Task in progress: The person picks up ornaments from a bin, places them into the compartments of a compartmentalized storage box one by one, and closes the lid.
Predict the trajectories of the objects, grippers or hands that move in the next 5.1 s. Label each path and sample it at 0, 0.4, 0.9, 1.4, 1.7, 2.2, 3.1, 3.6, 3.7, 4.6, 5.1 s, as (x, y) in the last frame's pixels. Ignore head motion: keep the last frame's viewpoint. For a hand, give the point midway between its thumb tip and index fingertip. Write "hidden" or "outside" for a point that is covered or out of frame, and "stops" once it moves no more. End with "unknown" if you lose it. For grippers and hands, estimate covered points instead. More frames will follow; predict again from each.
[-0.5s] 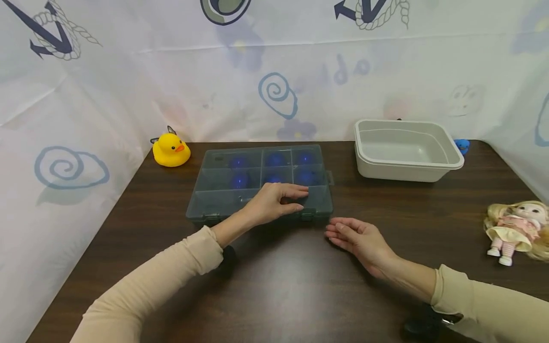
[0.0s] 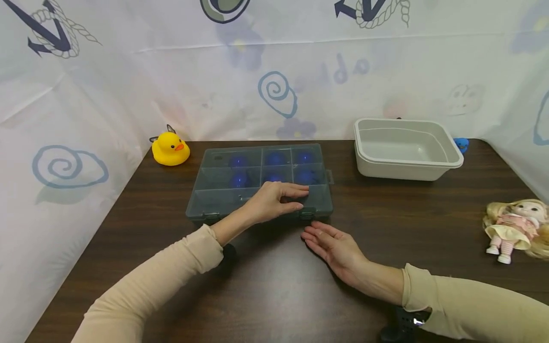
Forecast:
right hand: (308, 226) (306, 225) (306, 224) (306, 225) (305, 226) (298, 219) (269, 232) (225, 233) (220, 233) (215, 232) (212, 233)

